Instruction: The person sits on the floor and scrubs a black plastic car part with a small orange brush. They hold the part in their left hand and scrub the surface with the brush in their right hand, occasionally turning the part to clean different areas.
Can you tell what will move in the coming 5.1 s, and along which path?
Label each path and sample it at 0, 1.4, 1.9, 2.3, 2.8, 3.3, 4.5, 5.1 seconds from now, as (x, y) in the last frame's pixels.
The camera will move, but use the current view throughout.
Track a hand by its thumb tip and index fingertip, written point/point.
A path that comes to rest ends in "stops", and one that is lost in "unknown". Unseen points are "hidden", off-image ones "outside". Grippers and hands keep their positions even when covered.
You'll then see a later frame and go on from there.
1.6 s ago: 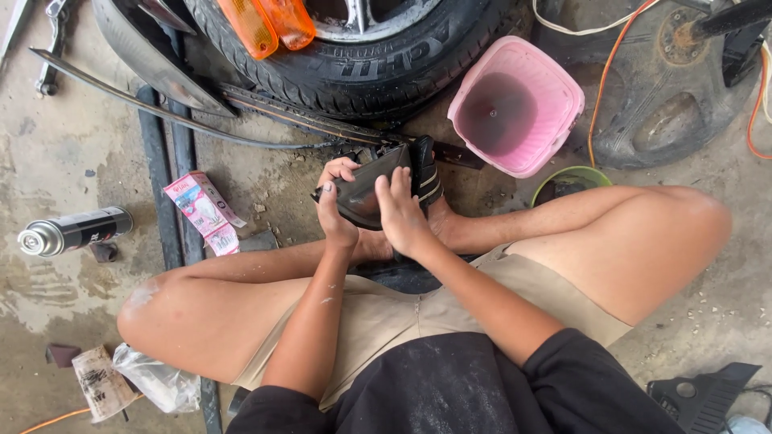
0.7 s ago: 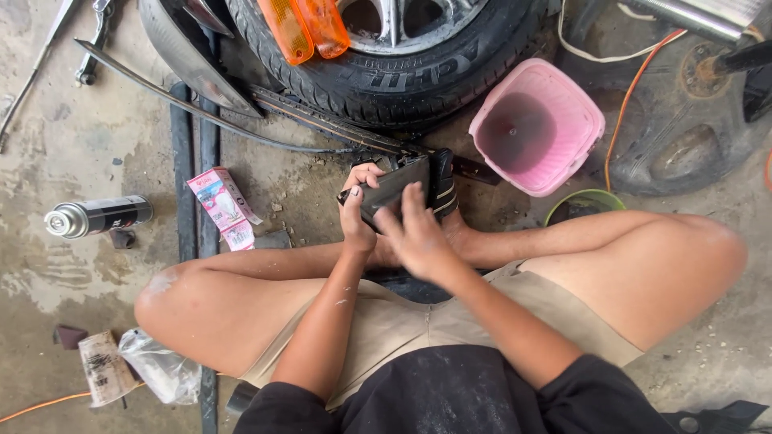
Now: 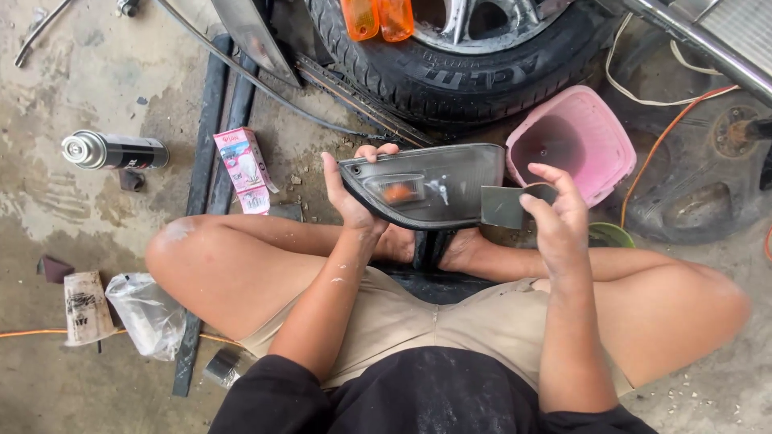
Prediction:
small dark gray sandpaper piece: (509, 206) hidden hidden hidden hidden (425, 173) hidden hidden
left hand: (323, 158)/(371, 160) (348, 179)/(381, 182) (346, 173)/(383, 176) (348, 175)/(385, 179) (350, 173)/(387, 177) (347, 168)/(382, 173) (352, 171)/(387, 177) (357, 169)/(392, 175)
right hand: (530, 196)/(537, 159) (409, 228)/(424, 182) (403, 239)/(421, 186) (400, 223)/(438, 176) (421, 203)/(446, 172) (402, 201)/(424, 165) (411, 214)/(417, 176) (417, 232)/(428, 187)

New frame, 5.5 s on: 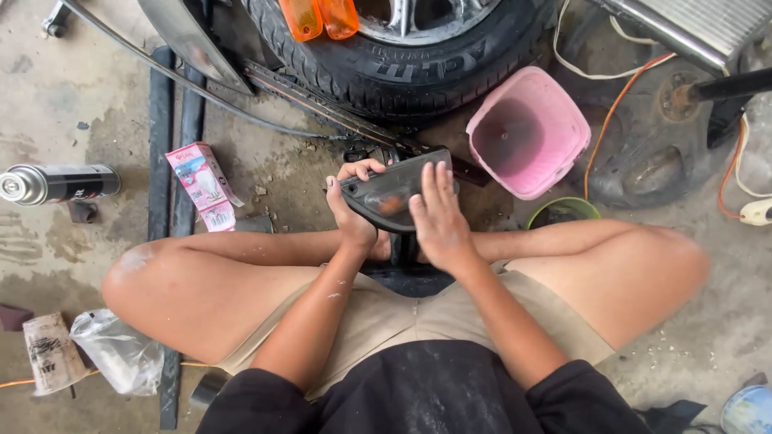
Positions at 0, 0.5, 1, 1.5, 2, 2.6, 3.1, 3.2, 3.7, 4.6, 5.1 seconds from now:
left hand: (323, 179)/(360, 183) (320, 175)/(354, 180) (314, 173)/(346, 176) (317, 176)/(347, 180) (327, 170)/(349, 176) (332, 176)/(354, 181) (331, 179)/(357, 184) (334, 179)/(357, 186) (322, 177)/(347, 181) (336, 178)/(356, 183) (321, 160)/(352, 158)
right hand: (405, 210)/(410, 173) (422, 201)/(421, 186) (410, 195)/(421, 160) (416, 195)/(411, 178) (406, 209)/(410, 175) (398, 203)/(399, 168) (411, 198)/(402, 167) (415, 197)/(404, 169) (430, 181)/(413, 160) (408, 193)/(392, 167) (402, 194)/(401, 162)

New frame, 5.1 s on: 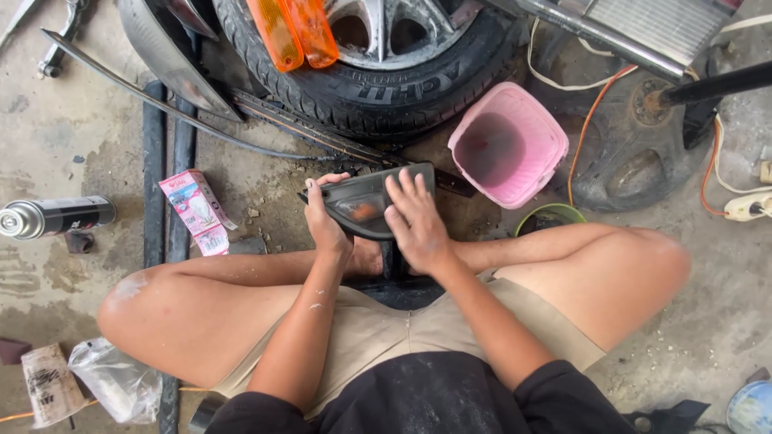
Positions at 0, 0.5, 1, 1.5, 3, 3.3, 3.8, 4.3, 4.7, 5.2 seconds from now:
left hand: (309, 180)/(338, 178) (307, 176)/(330, 177) (306, 176)/(326, 178) (306, 176)/(325, 178) (316, 180)/(338, 179) (315, 179)/(337, 178) (317, 178)/(336, 176) (324, 179)/(344, 177) stops
right hand: (389, 209)/(387, 178) (381, 205)/(394, 171) (394, 196)/(416, 165) (408, 174)/(427, 158) (368, 211)/(376, 178) (373, 214)/(385, 182) (406, 175)/(421, 156) (423, 173)/(424, 151) (386, 189)/(397, 167) (406, 185)/(429, 165)

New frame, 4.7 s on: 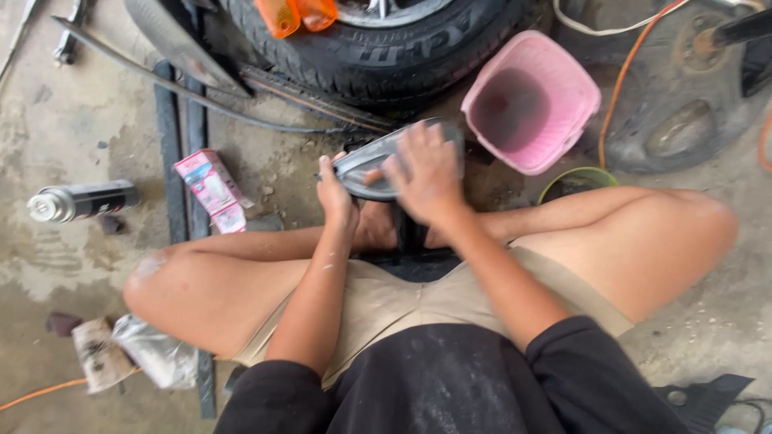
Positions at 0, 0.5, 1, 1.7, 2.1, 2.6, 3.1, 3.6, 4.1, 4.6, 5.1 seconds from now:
small dark gray sandpaper piece: hidden hidden (444, 147) (431, 166) (423, 177) (418, 183) (422, 177) (426, 170) (449, 156) hidden hidden
left hand: (328, 156)/(345, 152) (326, 158)/(346, 155) (326, 157)/(346, 154) (322, 163)/(343, 164) (316, 165)/(338, 165) stops
right hand: (389, 158)/(400, 134) (411, 154)/(436, 130) (394, 164)/(409, 134) (398, 174)/(421, 137) (376, 218)/(393, 173) (373, 236)/(374, 192) (372, 224)/(372, 188) (381, 201)/(379, 184) (422, 164)/(416, 157) (375, 204)/(374, 191) (393, 186)/(395, 180)

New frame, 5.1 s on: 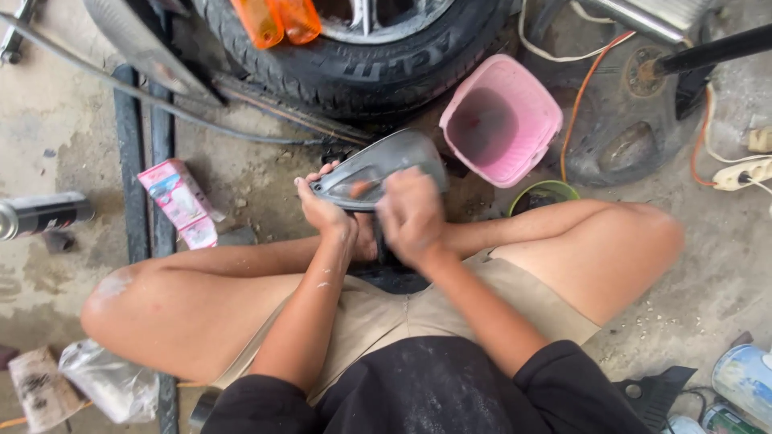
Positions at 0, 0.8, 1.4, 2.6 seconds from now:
right hand: (380, 200)/(381, 194) (395, 182)/(412, 155) (395, 160)/(406, 131) (389, 155)/(390, 128)

